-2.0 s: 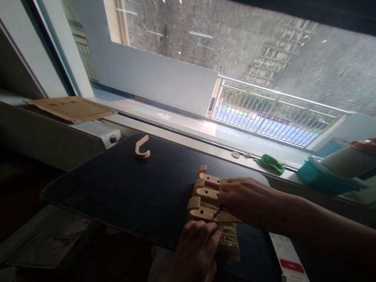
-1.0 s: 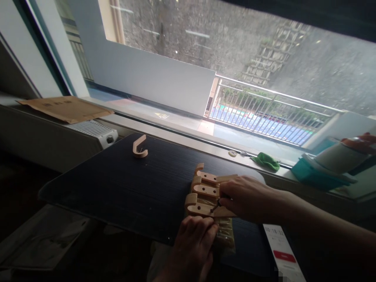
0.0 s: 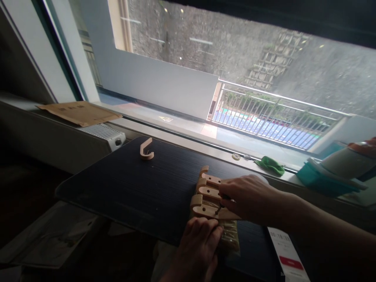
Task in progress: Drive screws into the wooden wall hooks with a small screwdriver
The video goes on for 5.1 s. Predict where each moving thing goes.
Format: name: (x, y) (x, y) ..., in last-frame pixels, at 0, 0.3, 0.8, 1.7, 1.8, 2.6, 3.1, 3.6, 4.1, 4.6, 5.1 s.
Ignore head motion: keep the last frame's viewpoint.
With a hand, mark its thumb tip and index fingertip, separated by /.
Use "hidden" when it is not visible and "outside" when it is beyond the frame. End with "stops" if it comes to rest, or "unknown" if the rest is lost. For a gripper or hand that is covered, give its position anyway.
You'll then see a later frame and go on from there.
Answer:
small black-handled screwdriver: (221, 206) (220, 207) (222, 206) (221, 209) (219, 210) (217, 212) (221, 209) (226, 223) (222, 224) (218, 226) (223, 224)
wrapped block with three wooden hooks: (215, 204) (215, 204) (215, 204) (216, 204) (215, 204) (214, 205) (215, 205) (217, 217) stops
left hand: (210, 250)/(226, 230) (210, 252)/(226, 229) (210, 250)/(225, 230) (208, 253)/(225, 231) (209, 252)/(225, 231) (209, 250)/(226, 231) (214, 246)/(228, 230) (221, 265)/(227, 249) (218, 264)/(226, 247) (212, 267)/(227, 248) (207, 267)/(226, 250)
right hand: (224, 198)/(227, 201) (226, 203)/(223, 206) (228, 203)/(233, 209) (226, 203)/(228, 207) (224, 206)/(227, 209) (224, 209)/(228, 217) (226, 206)/(228, 205) (235, 223)/(229, 220) (226, 218)/(228, 220) (223, 228)/(230, 235) (232, 220)/(232, 227)

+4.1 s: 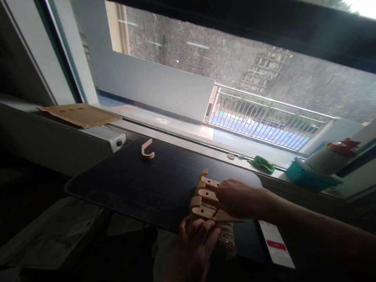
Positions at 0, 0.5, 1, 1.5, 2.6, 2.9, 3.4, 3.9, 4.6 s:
left hand: (215, 244)/(221, 230) (209, 247)/(222, 231) (205, 247)/(221, 232) stops
right hand: (221, 204)/(222, 207) (218, 212)/(224, 218) (225, 205)/(225, 211) (224, 205)/(227, 210) (230, 209)/(228, 212) (225, 205)/(228, 209) (228, 206)/(226, 211) (226, 204)/(228, 211) (226, 203)/(229, 207)

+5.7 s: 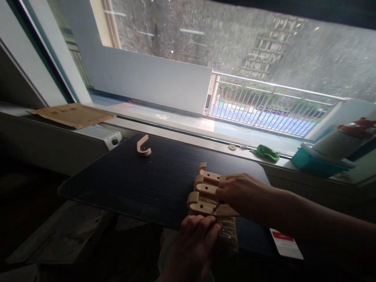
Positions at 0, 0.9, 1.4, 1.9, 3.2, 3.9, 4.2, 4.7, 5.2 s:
small black-handled screwdriver: (219, 204) (220, 204) (220, 203) (226, 200) (222, 202) (221, 203) (221, 203) (223, 202) (242, 194)
right hand: (225, 202)/(224, 206) (224, 199)/(228, 205) (229, 203)/(224, 206) (232, 202)/(227, 201) (225, 197)/(230, 198) (222, 196)/(227, 196) (227, 199)/(228, 205) (231, 200)/(227, 202) (248, 196)/(248, 203)

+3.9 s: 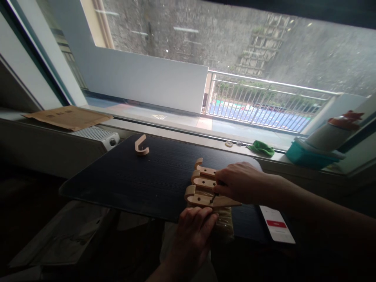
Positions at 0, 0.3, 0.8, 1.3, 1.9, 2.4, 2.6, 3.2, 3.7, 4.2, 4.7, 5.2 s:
small black-handled screwdriver: (216, 194) (216, 193) (218, 193) (236, 185) (244, 203) (243, 203) (242, 202) (232, 195) (215, 197) (215, 196) (214, 196) (211, 197)
left hand: (208, 231)/(218, 217) (207, 231)/(218, 216) (207, 231)/(219, 216) (208, 229)/(218, 216) (210, 220)/(215, 218) (210, 220)/(216, 215) (209, 226)/(216, 216) (205, 229)/(219, 217) (207, 230)/(217, 217) (206, 233)/(218, 217) stops
right hand: (217, 187)/(222, 188) (222, 190)/(222, 196) (225, 191)/(222, 193) (241, 186)/(242, 193) (232, 202)/(230, 199) (233, 204)/(230, 199) (232, 200)/(230, 197) (241, 196)/(228, 195) (222, 200)/(222, 206) (221, 193)/(218, 194) (217, 190)/(218, 196) (215, 191)/(211, 201)

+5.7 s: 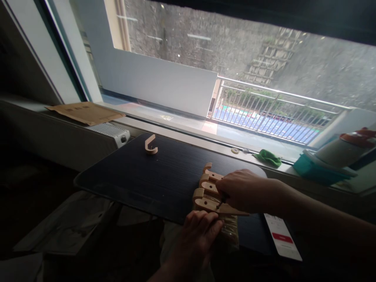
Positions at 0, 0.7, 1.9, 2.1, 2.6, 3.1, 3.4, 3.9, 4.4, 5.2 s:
right hand: (227, 200)/(218, 198) (228, 198)/(218, 201) (229, 200)/(226, 197) (228, 197)/(228, 205) (231, 202)/(227, 200) (224, 194)/(232, 199) (230, 199)/(230, 204) (232, 202)/(230, 200) (225, 193)/(233, 198) (237, 201)/(233, 202)

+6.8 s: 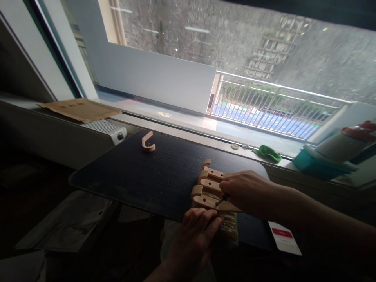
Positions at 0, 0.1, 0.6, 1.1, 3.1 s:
small black-handled screwdriver: (224, 198) (223, 196) (224, 198) (240, 187) (256, 173)
wrapped block with three wooden hooks: (215, 196) (215, 195) (214, 196) (217, 199) (208, 186)
left hand: (211, 234)/(224, 220) (211, 235)/(224, 220) (208, 235)/(223, 220) (200, 233)/(214, 219) (201, 215)/(190, 181)
right hand: (231, 195)/(228, 201) (227, 194)/(230, 199) (232, 194)/(230, 199) (241, 190)/(242, 191) (251, 178)/(245, 175)

